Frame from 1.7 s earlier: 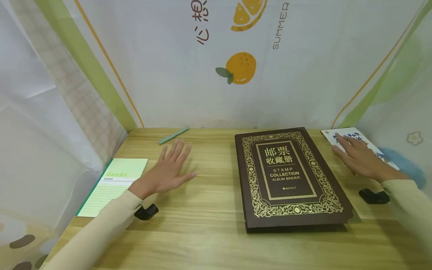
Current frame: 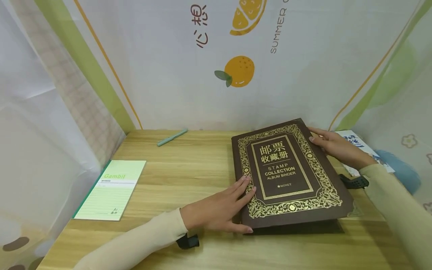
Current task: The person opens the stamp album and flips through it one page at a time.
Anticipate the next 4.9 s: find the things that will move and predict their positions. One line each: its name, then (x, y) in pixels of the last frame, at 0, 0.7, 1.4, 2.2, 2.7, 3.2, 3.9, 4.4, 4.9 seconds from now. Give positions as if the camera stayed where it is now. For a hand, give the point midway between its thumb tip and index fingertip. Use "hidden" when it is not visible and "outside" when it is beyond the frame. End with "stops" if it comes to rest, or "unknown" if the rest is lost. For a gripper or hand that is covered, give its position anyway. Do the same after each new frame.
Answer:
brown stamp album binder: (285, 174) (282, 170) (270, 170) (251, 178) (243, 180) (238, 183) (236, 186) stops
left hand: (254, 210) (249, 209) (240, 209) (224, 142) (209, 126) (171, 141) (150, 169) (155, 183) (168, 194)
right hand: (310, 130) (302, 114) (271, 97) (229, 99) (214, 112) (245, 125) (283, 164) (285, 168) (285, 168)

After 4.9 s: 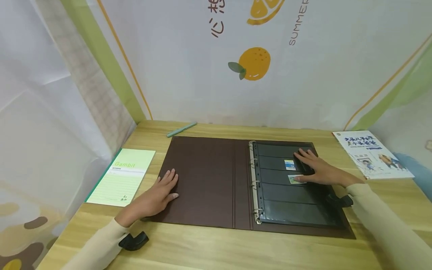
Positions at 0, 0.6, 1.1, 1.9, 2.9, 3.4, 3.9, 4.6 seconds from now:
black plastic stamp page: (295, 184) (295, 184) (295, 184) (295, 182) (295, 181) (296, 180) (300, 174) (291, 162)
left hand: (177, 186) (184, 193) (198, 199) (220, 208) unknown
right hand: (296, 167) (297, 165) (306, 156) (311, 155) (310, 147) (319, 144) (321, 133) (303, 108)

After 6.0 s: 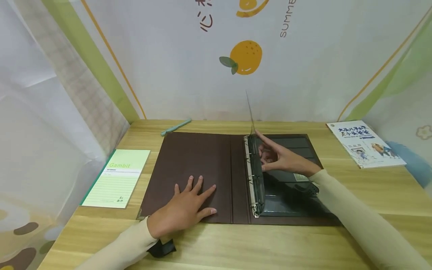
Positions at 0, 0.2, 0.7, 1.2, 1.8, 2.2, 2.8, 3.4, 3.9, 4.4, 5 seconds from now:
black plastic stamp page: (255, 154) (249, 153) (229, 156) (225, 161) (225, 166) (220, 169) (217, 174) stops
left hand: (216, 199) (215, 188) (214, 150) (203, 165) (199, 173) (190, 176) (184, 183) (186, 187) (215, 195) (223, 200) unknown
right hand: (258, 149) (254, 150) (244, 154) (244, 158) (283, 156) (285, 158) (285, 158) (286, 158) (302, 142) (301, 144) (302, 137)

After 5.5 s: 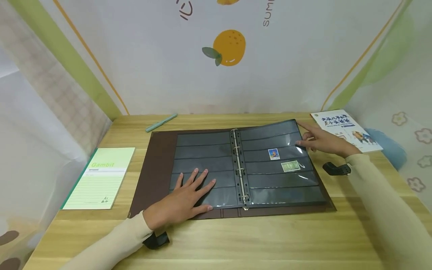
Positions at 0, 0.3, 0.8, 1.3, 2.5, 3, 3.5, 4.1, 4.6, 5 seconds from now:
black plastic stamp page: (280, 164) (283, 162) (280, 151) (264, 149) (231, 149) (218, 150) (211, 163) (203, 168) stops
right hand: (298, 130) (299, 124) (290, 100) (264, 88) (222, 95) (261, 132) (272, 146) (273, 146) (273, 146) (283, 135)

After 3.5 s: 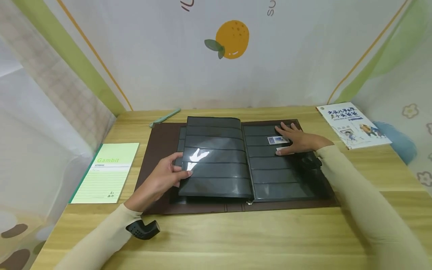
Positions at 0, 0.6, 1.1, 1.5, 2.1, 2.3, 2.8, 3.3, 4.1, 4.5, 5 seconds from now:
black plastic stamp page: (215, 159) (206, 164) stops
black plastic stamp page: (285, 162) (285, 162) (285, 162) (285, 162) (285, 162) (285, 162) (283, 161) (283, 160) (285, 155) (283, 146) (276, 143)
left hand: (187, 163) (175, 169) (182, 175) (217, 187) (220, 188) unknown
right hand: (276, 141) (277, 141) (277, 141) (288, 129) (291, 132) (291, 132) (291, 131) (293, 127) (302, 112) (294, 93) (283, 85)

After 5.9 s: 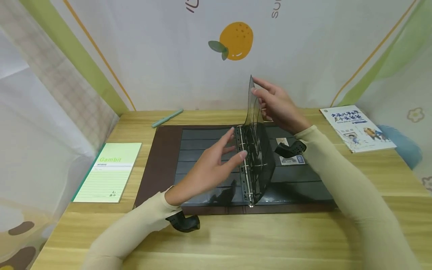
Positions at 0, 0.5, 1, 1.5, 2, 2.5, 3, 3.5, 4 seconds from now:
black plastic stamp page: (258, 144) (248, 146) (239, 144) (224, 147) (218, 155) (215, 161) (209, 164) stops
left hand: (240, 139) (246, 122) (228, 133) (208, 135) (195, 151) (184, 156) (178, 166) (183, 171) (225, 184)
right hand: (252, 82) (235, 86) (238, 94) (269, 126) (275, 144) (276, 144) unknown

